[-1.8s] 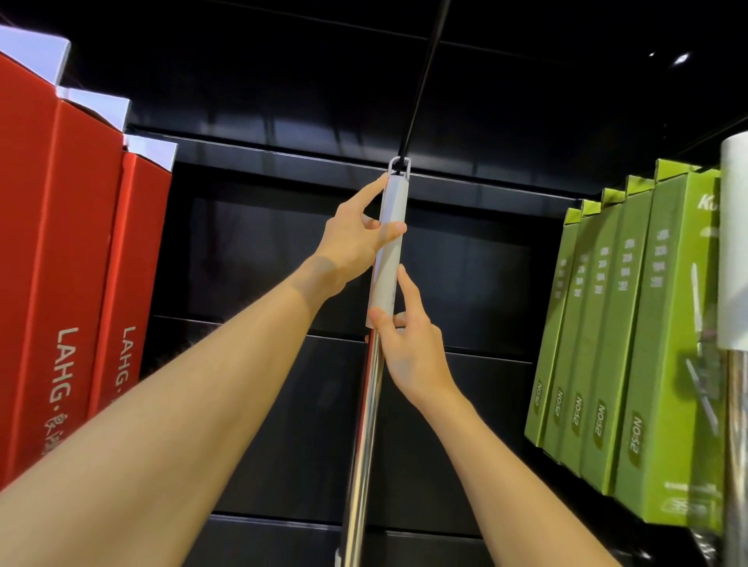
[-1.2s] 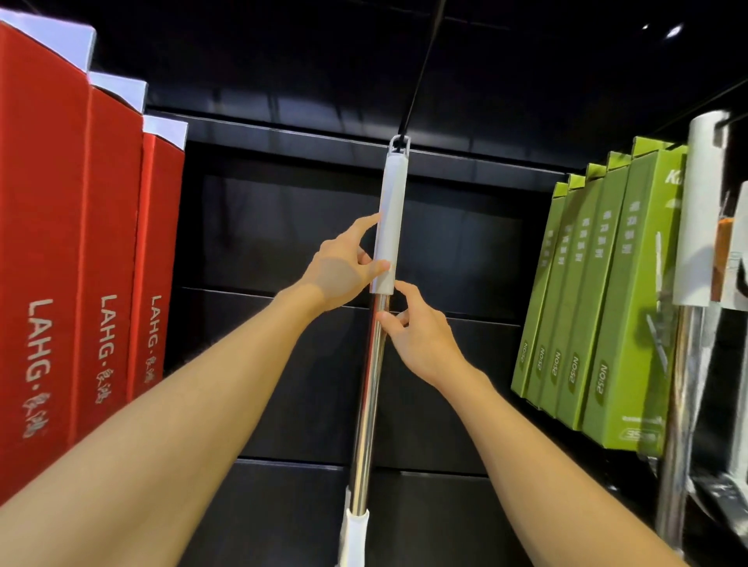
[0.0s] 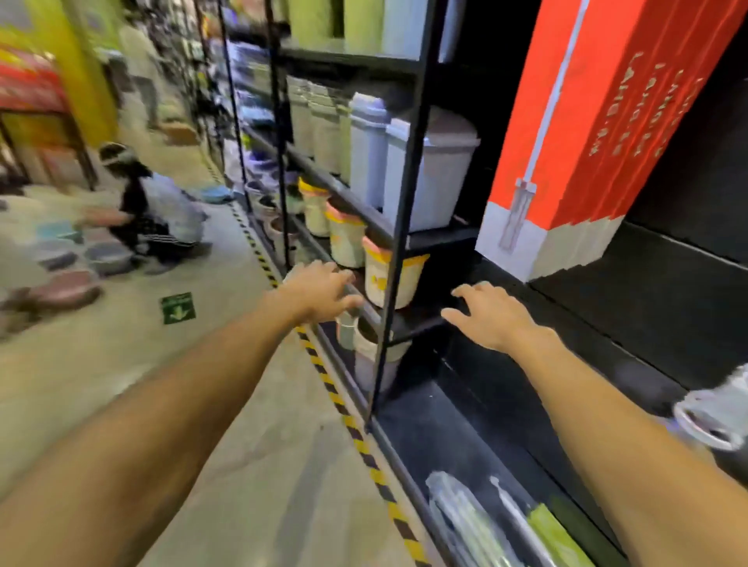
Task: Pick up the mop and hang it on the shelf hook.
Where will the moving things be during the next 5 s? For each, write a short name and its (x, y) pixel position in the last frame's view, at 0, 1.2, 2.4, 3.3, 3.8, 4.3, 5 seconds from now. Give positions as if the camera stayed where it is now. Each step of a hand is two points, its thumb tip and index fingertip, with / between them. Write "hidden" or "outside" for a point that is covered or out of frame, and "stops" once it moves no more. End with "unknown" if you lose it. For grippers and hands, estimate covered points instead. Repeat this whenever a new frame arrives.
left hand: (364, 296)/(350, 280) outside outside outside outside outside outside
right hand: (443, 310)/(456, 295) outside outside outside outside outside outside

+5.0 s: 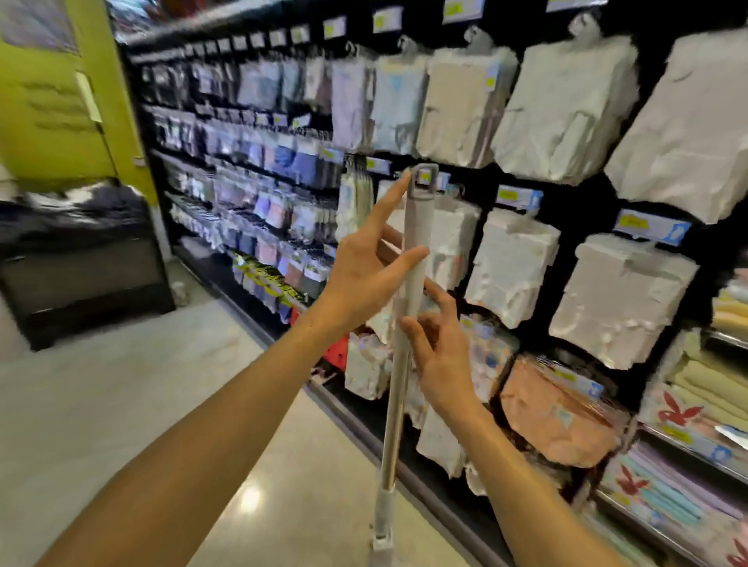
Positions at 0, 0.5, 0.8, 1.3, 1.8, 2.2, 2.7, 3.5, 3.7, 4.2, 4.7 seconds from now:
white sponge mop with steel pole: (395, 409) (100, 389) outside outside outside outside hidden hidden hidden hidden hidden
left hand: (421, 246)/(403, 171) (47, 196)/outside outside outside unknown
right hand: (405, 312)/(421, 277) (65, 278)/(66, 246) outside outside outside outside unknown

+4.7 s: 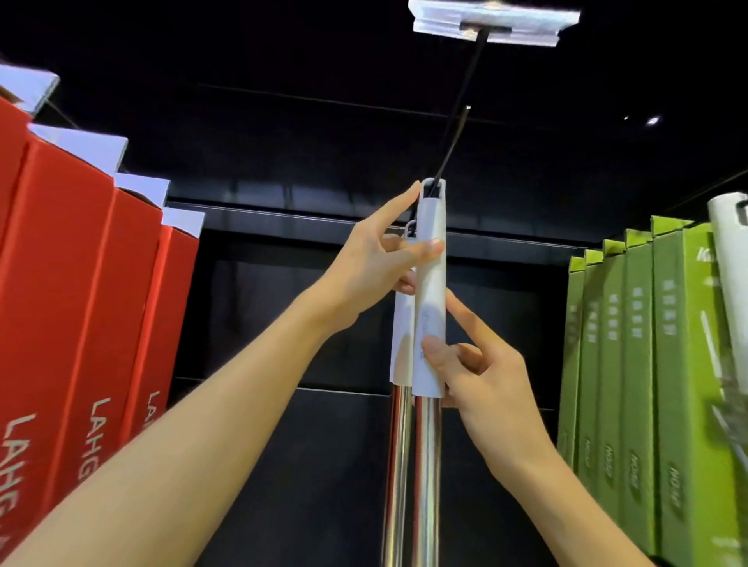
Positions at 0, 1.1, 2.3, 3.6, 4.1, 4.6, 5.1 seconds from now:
white sponge mop with steel pole: (428, 450) (409, 468) outside stops
left hand: (438, 246)/(416, 182) (423, 268)/(406, 213) unknown
right hand: (424, 337)/(443, 283) (411, 344)/(434, 297) unknown

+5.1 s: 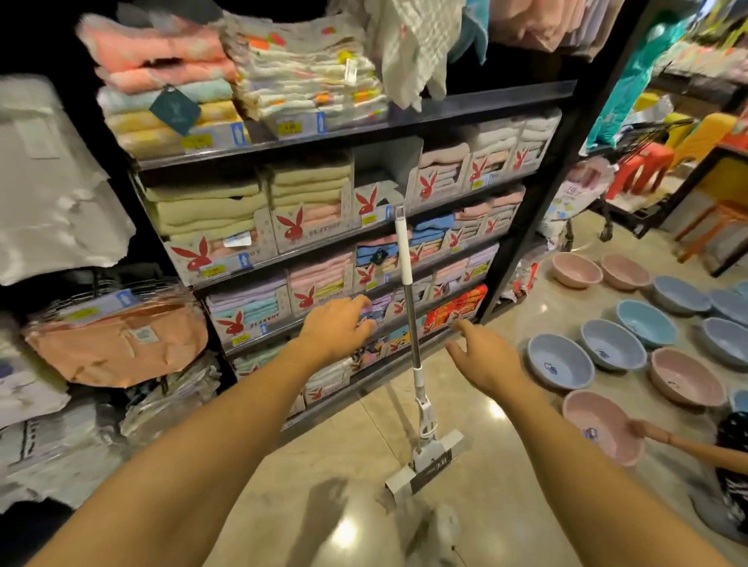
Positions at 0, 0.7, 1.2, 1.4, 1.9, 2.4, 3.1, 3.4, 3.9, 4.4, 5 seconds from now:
white sponge mop with steel pole: (415, 351) (415, 351) (404, 338) (405, 339) (394, 331) (326, 301) outside hidden hidden hidden hidden
left hand: (372, 318)/(367, 304) (406, 228)/(393, 216) (408, 239)/(388, 215) (410, 237)/(389, 212) (412, 223)/(387, 194) (325, 90)/outside unknown
right hand: (444, 340)/(451, 330) (435, 263)/(435, 261) (412, 267)/(409, 257) (413, 269)/(410, 255) (406, 271)/(402, 248) (334, 219)/(338, 152) unknown

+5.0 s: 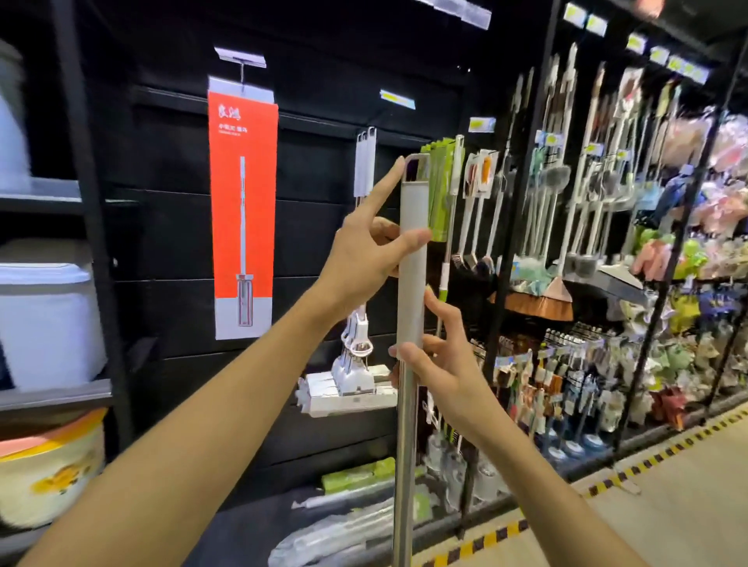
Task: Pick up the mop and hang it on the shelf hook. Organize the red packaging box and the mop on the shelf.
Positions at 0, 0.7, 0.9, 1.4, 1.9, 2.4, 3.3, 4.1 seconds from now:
white sponge mop with steel pole: (406, 438) (404, 293) (399, 273) (393, 247) (389, 228) (386, 212) (375, 221) (371, 230)
left hand: (425, 230)/(395, 157) (412, 188)/(395, 147) (407, 182)/(392, 144) (402, 173)/(390, 142) (395, 155)/(386, 129) (395, 137)/(386, 111) (381, 151)/(371, 127) (376, 169)/(369, 147)
right hand: (400, 341)/(422, 288) (397, 251)/(409, 221) (395, 236)/(404, 210) (390, 219)/(398, 198) (386, 199)/(393, 179) (386, 181)/(393, 160) (375, 189)/(382, 171) (373, 203)/(376, 185)

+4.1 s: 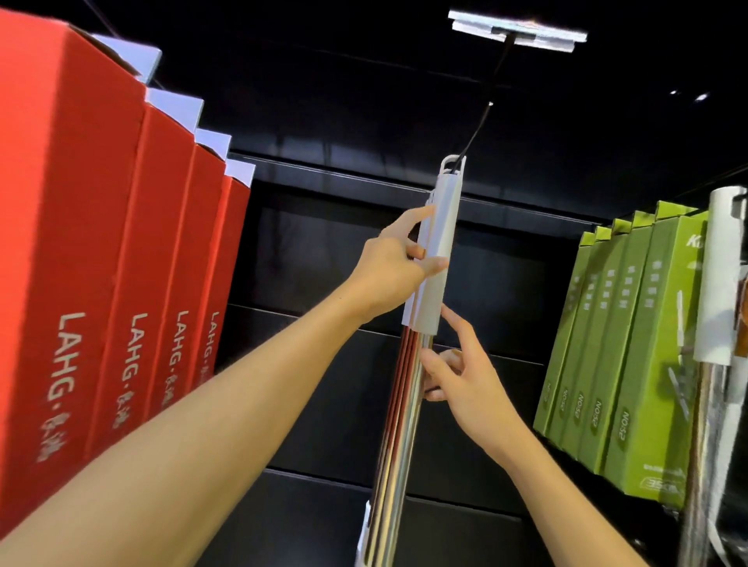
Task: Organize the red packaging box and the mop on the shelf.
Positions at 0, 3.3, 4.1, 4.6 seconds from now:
tall red mop box: (58, 281) (44, 275) (19, 344) (15, 344)
left hand: (442, 259)/(430, 205) (94, 153)/(67, 61) (70, 351)/(7, 269) (44, 473)/outside
right hand: (421, 348)/(439, 301) (105, 234)/(154, 201) (95, 423)/(155, 387) outside/(128, 528)

